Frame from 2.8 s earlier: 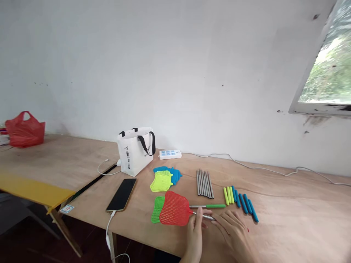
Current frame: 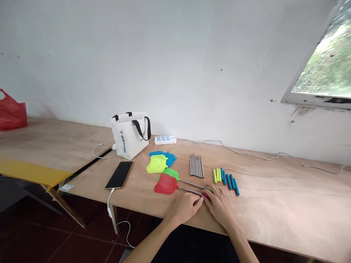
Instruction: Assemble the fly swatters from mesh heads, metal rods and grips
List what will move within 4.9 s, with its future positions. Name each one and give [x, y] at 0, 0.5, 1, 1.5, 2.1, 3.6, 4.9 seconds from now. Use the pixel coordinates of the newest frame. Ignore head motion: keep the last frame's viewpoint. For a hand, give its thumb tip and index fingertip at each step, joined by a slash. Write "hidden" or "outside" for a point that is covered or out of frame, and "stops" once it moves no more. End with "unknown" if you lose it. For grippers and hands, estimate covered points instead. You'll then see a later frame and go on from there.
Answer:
red fly swatter: [183, 189] [191, 188] [193, 190] [191, 191] [192, 191] [262, 186] [256, 188]
green fly swatter: [185, 182] [192, 184] [192, 184] [191, 185] [191, 185] [266, 187] [262, 188]
left hand: [202, 199]/[199, 209] [187, 190]/[194, 184] [196, 196]/[196, 197] [196, 196]/[197, 196] [196, 195]/[197, 196] [198, 198]/[199, 201] [198, 198]/[199, 201]
right hand: [205, 195]/[200, 191] [209, 191]/[205, 190] [205, 194]/[201, 196] [204, 194]/[201, 197] [204, 195]/[201, 197] [266, 199]/[267, 200] [219, 188]/[227, 177]

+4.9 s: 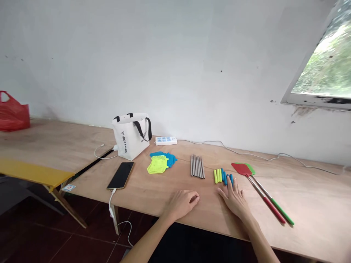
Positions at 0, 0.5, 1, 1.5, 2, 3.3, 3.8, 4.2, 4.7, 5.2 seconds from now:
yellow mesh swatter heads: [157, 166] [157, 166] [157, 166] [157, 166] [157, 166] [157, 166] [157, 166] [158, 166] [160, 171] [160, 186]
bunch of metal rods: [196, 167] [196, 167] [196, 166] [190, 165] [183, 164] stops
bunch of blue grips: [228, 178] [215, 168] [212, 169] stops
yellow grip: [216, 176] [206, 169] [205, 170] [200, 168] [197, 167] [194, 165] [192, 165] stops
yellow grip: [218, 175] [209, 169] [207, 170] [202, 166] [201, 167] [196, 166] stops
yellow grip: [220, 175] [211, 169] [208, 169] [204, 167] stops
metal rod: [203, 167] [203, 167] [202, 166] [196, 165] [193, 164] [191, 165] [189, 164] stops
left hand: [198, 198]/[199, 201] [199, 198]/[200, 201] [199, 198]/[200, 200] [199, 197]/[199, 201] [199, 198]/[199, 200] [199, 198]/[200, 201] [198, 198]/[199, 202] [172, 177]/[172, 171] [166, 176]/[162, 166] [169, 199]/[163, 183]
right hand: [219, 188]/[228, 177] [208, 175]/[212, 166] [206, 175]/[207, 167] [200, 174]/[200, 166] [200, 175]/[198, 167] [194, 174]/[188, 168] [194, 175]/[185, 169] stops

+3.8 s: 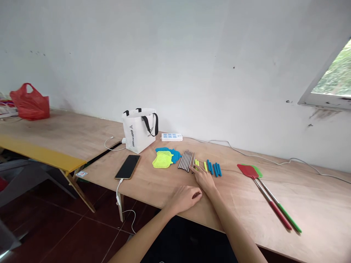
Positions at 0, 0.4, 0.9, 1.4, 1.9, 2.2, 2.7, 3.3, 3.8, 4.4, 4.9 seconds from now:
yellow mesh swatter heads: [162, 161] [162, 161] [164, 166] [163, 180] stops
yellow grip: [196, 163] [195, 163] [195, 163] [194, 163] [196, 165] [200, 177] [216, 206] [211, 190] [219, 188] [220, 187] [221, 187]
yellow grip: [198, 164] [197, 163] [197, 164] [197, 164] [198, 165] [203, 178] [214, 199] [220, 185] [224, 186] [227, 181] [223, 185]
metal rod: [192, 162] [192, 163] [192, 162] [191, 163] [193, 164] [196, 174] [212, 208] [205, 192] [206, 192] [203, 192] [203, 191]
metal rod: [190, 162] [190, 162] [190, 162] [190, 163] [191, 165] [194, 173] [210, 210] [204, 194] stops
left hand: [200, 196]/[201, 200] [176, 173]/[175, 168] [170, 172]/[166, 162] [172, 194]/[166, 178] [172, 193]/[170, 175] [185, 182]/[186, 172] [204, 203]/[204, 198] [195, 190]/[197, 190] [197, 191]/[198, 191] [198, 192]/[194, 190] [197, 192]/[195, 192]
right hand: [197, 173]/[189, 166] [197, 173]/[189, 167] [198, 174]/[188, 167] [197, 175]/[188, 168] [197, 176]/[190, 170] [201, 194]/[193, 182] [223, 211]/[213, 205] [219, 194]/[214, 193] [224, 194]/[220, 197] [226, 193]/[220, 191] [226, 195]/[217, 188]

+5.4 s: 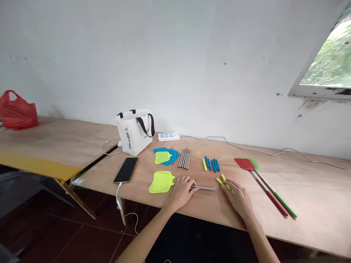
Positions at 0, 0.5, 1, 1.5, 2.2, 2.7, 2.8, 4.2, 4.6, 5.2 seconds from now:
yellow grip: [221, 183] [221, 183] [221, 183] [221, 183] [222, 183] [219, 185] [219, 186] [208, 189] [207, 183] [207, 183]
metal rod: [203, 187] [203, 187] [203, 187] [203, 187] [201, 184] [201, 184] [201, 184] [196, 186] [193, 182] [193, 183]
right hand: [224, 186]/[221, 183] [225, 186]/[223, 185] [226, 187]/[222, 182] [226, 187]/[224, 183] [227, 185]/[226, 184] [221, 188]/[216, 185] [221, 188]/[216, 185] [212, 191]/[209, 190] [218, 187]/[215, 182] [223, 185]/[221, 186]

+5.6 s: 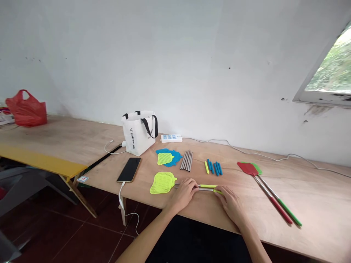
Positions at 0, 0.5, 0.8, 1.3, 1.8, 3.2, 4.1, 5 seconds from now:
yellow grip: [219, 192] [216, 194] [210, 198] [210, 196] [211, 193] [210, 190] stops
metal rod: [202, 189] [201, 192] [197, 195] [197, 195] [199, 189] stops
left hand: [198, 188]/[199, 190] [200, 191]/[201, 193] [204, 196]/[204, 197] [203, 196]/[204, 195] [194, 189]/[199, 189] [193, 191]/[200, 189] [190, 188]/[199, 185] [195, 189]/[199, 187]
right hand: [217, 192]/[215, 193] [215, 195]/[212, 195] [210, 198]/[203, 194] [209, 197]/[205, 192] [212, 194]/[209, 193] [214, 194]/[208, 189] [217, 194]/[212, 190] [220, 194]/[213, 190]

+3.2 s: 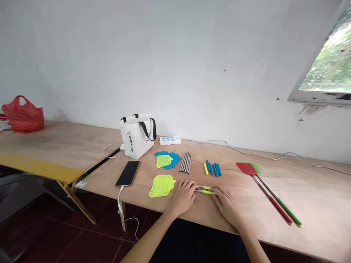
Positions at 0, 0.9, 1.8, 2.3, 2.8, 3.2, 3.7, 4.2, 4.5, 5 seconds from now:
right hand: [214, 195]/[208, 191] [217, 195]/[212, 192] [219, 195]/[213, 191] [219, 195]/[212, 191] [219, 195]/[213, 192] [219, 195]/[212, 191] [219, 195]/[213, 192] [222, 196]/[217, 193] stops

